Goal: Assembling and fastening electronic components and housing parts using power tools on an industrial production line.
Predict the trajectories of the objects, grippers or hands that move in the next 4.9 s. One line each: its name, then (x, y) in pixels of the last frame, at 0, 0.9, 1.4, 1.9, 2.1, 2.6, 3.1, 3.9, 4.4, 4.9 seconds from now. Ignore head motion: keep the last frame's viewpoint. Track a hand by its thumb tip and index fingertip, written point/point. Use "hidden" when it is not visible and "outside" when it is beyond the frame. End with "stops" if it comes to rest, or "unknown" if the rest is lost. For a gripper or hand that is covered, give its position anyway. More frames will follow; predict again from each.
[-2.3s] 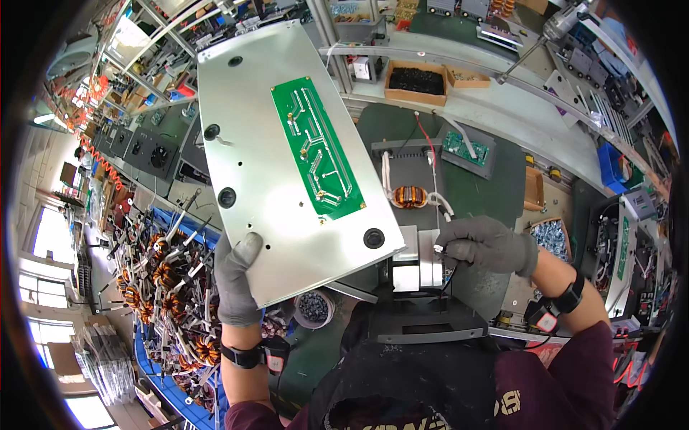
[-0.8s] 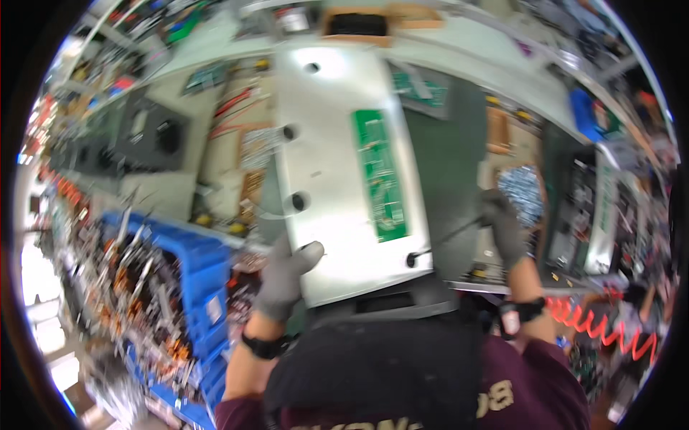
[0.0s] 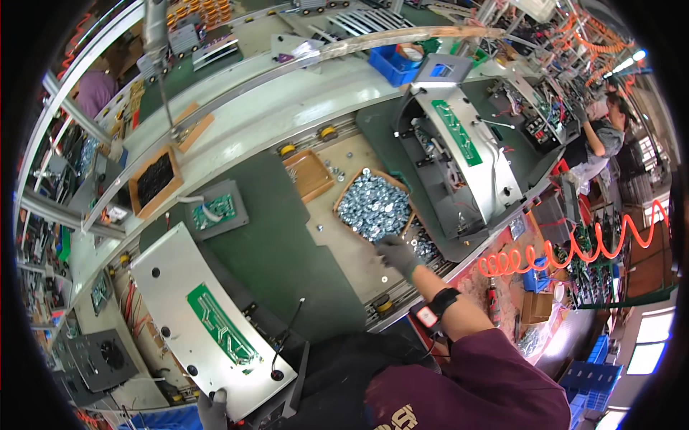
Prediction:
silver metal plate with green circuit board: (207, 322) (198, 327) (218, 331) (269, 297) (284, 292) (296, 281) (302, 288) stops
dark gray metal chassis: (274, 392) (282, 411) (297, 406) (363, 378) (379, 375) (397, 360) (390, 361) stops
slim red and silver pneumatic screwdriver: hidden hidden hidden hidden hidden hidden hidden (492, 294) (490, 299) (440, 379)
dark green work pallet: (274, 263) (258, 250) (259, 271) (283, 271) (304, 266) (303, 259) (311, 247) stops
left hand: (220, 392)/(215, 384) (237, 390)/(239, 386) (248, 392)/(255, 385) (307, 375)/(305, 356) (324, 369)/(323, 352) (343, 365)/(329, 347) (226, 364)/(217, 360) (195, 375)/(193, 369) (241, 415)/(243, 401) (355, 406)/(367, 394)
right hand: (377, 247)/(376, 245) (239, 312)/(227, 298) (267, 310)/(259, 300) (329, 279)/(322, 263) (344, 274)/(335, 260) (362, 279)/(353, 261) (405, 239)/(398, 221) (488, 321)/(479, 314) (485, 313)/(479, 307) (443, 385)/(434, 363)

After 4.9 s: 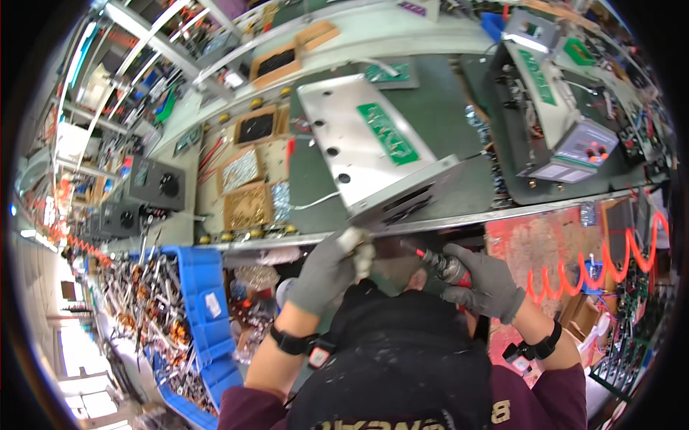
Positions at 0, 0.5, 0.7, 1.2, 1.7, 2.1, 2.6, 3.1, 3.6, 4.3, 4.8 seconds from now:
silver metal plate with green circuit board: (364, 140) (364, 140) (364, 140) (366, 141) (364, 141) (364, 142) (369, 149) (366, 144) (362, 136) (346, 143) (359, 138)
dark gray metal chassis: (404, 197) (404, 197) (404, 197) (404, 197) (406, 198) (407, 198) (417, 209) (419, 207) (413, 208) (396, 206) (404, 198)
slim red and silver pneumatic screwdriver: (450, 269) (408, 288) (405, 291) (416, 291) (409, 279) (405, 276) (404, 279) (510, 185) (434, 125) (434, 130) (450, 278)
left hand: (349, 233)/(369, 241) (354, 242)/(370, 242) (356, 245)/(373, 241) (342, 195)/(344, 215) (359, 211)/(353, 223) (355, 209)/(358, 218) (361, 212)/(360, 226) (366, 214)/(366, 227) (361, 216)/(359, 226) (348, 212)/(351, 224) (348, 219)/(355, 219)
right hand: (451, 293)/(452, 255) (405, 310)/(410, 273) (405, 310)/(403, 286) (414, 308)/(415, 291) (398, 309)/(404, 273) (395, 307)/(399, 275) (394, 311)/(400, 279) (507, 165)/(500, 173) (419, 106)/(418, 120) (421, 110)/(420, 122) (446, 296)/(442, 277)

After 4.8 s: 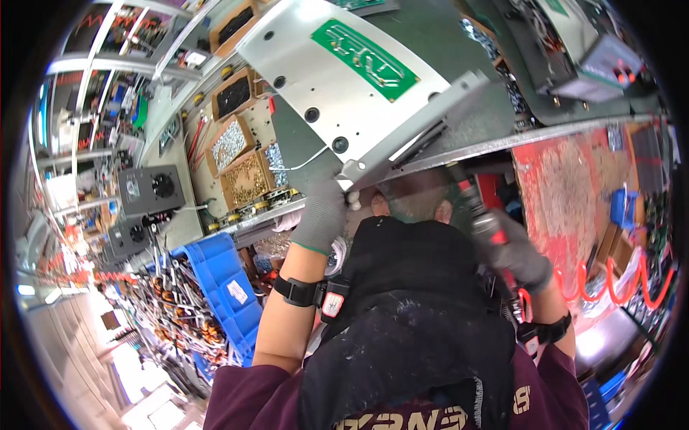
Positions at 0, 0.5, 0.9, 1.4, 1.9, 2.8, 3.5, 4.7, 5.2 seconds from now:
silver metal plate with green circuit board: (342, 73) (352, 70) (351, 67) (343, 70) (343, 70) (343, 70) (329, 57) (327, 53) (389, 57)
dark gray metal chassis: (415, 134) (433, 132) (433, 129) (415, 137) (415, 137) (415, 137) (395, 146) (411, 139) (477, 135)
slim red and silver pneumatic screwdriver: (488, 229) (433, 239) (433, 235) (427, 241) (462, 261) (500, 216) (497, 182) (505, 177) (564, 217)
left hand: (352, 170)/(360, 169) (365, 166)/(369, 163) (370, 161)/(372, 170) (357, 177)/(367, 181) (410, 187)/(421, 195) (434, 181)/(445, 194) (410, 113)/(446, 82) (423, 137)/(460, 103) (449, 103)/(464, 101)
right hand: (485, 251)/(475, 224) (418, 274)/(426, 229) (420, 264)/(430, 224) (413, 277)/(428, 226) (448, 297)/(464, 247) (485, 248)/(488, 209) (486, 208)/(485, 180) (497, 200)/(507, 172) (562, 217)/(559, 209)

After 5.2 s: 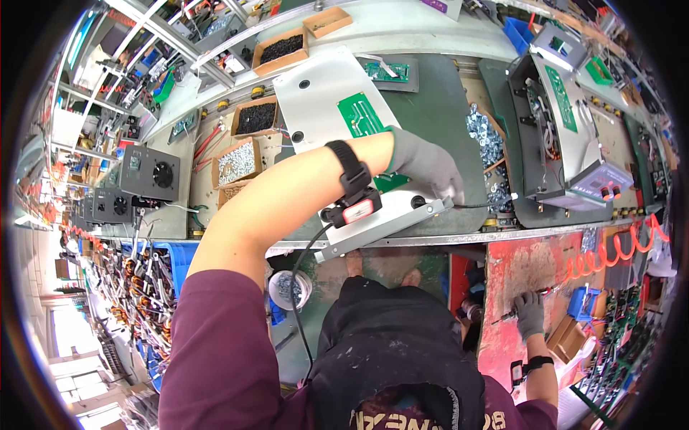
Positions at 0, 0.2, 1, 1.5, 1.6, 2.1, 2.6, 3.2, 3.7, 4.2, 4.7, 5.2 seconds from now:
large red pneumatic screwdriver with silver lever: hidden hidden (571, 296) (626, 384) (594, 429) (547, 217) (641, 268) (464, 59) (380, 63) (368, 61) (379, 72) (364, 76)
black cable: (465, 205) hidden hidden hidden hidden (498, 159) (498, 159) hidden hidden hidden hidden hidden
left hand: (446, 205)/(459, 202) (452, 164)/(451, 156) (278, 198)/(280, 199) (311, 164)/(315, 153) (315, 166)/(320, 156) (304, 156)/(308, 154) (309, 158)/(310, 159) (294, 140)/(300, 133) (344, 128)/(365, 145) (339, 130)/(368, 156) (354, 132)/(366, 166) (354, 131)/(370, 158)
right hand: (520, 306)/(519, 299) (525, 307)/(531, 295) (569, 303)/(564, 303) (615, 378)/(573, 359) (579, 388)/(622, 318) (451, 252)/(566, 165) (604, 295)/(638, 233) (467, 77)/(485, 7) (357, 91)/(373, 37) (342, 83)/(371, 43) (365, 93)/(363, 48) (343, 100)/(355, 56)

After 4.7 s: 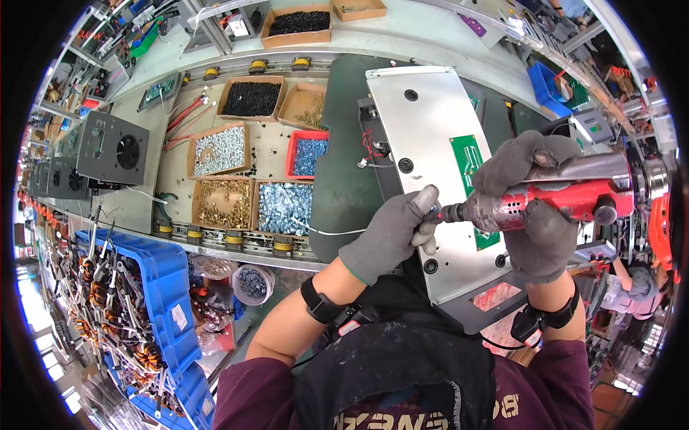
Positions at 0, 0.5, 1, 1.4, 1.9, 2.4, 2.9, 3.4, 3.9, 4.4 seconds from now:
large red pneumatic screwdriver with silver lever: (549, 199) (546, 207) (512, 185) (504, 191) (511, 193) (537, 237) (533, 264) (515, 271) (514, 294) (518, 277)
left hand: (433, 189)/(430, 224) (426, 181)/(431, 212) (382, 208)/(390, 196) (379, 201)/(386, 202) (395, 197)/(405, 211) (422, 197)/(432, 226) (421, 227)/(417, 259) (417, 232)/(415, 254) (428, 250)/(412, 255) (340, 243)/(333, 243)
right hand: (526, 211)/(532, 144) (514, 217)/(525, 153) (465, 196)/(479, 157) (457, 197)/(471, 170) (471, 196)/(481, 152) (506, 245)/(524, 196) (491, 271)/(510, 237) (479, 278)/(490, 250) (476, 314)/(488, 293) (486, 306)/(495, 267)

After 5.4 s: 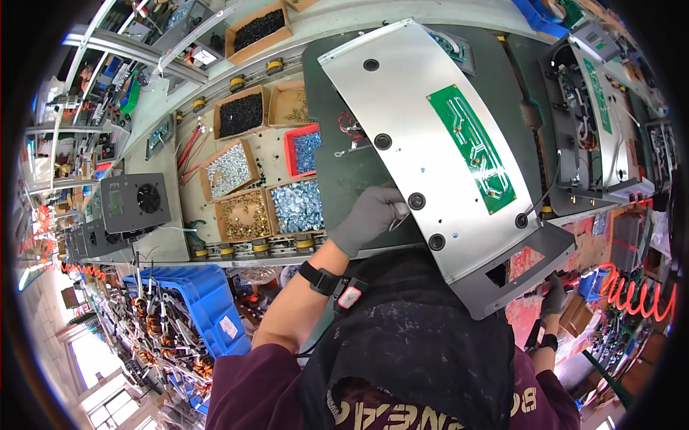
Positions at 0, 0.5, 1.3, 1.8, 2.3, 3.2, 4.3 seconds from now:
red wire: hidden hidden (362, 36) (380, 40) hidden hidden hidden
left hand: (411, 207)/(414, 206) (418, 209)/(423, 198) (328, 92)/(326, 84) (372, 26)/(378, 28) (374, 84)/(385, 75) (368, 89)/(383, 63) (377, 84)/(394, 77)
right hand: (554, 276)/(556, 269) (556, 260)/(553, 259) (584, 260)/(605, 241) (418, 220)/(429, 195) (485, 71)/(489, 49) (402, 92)/(400, 77) (404, 90)/(400, 76)

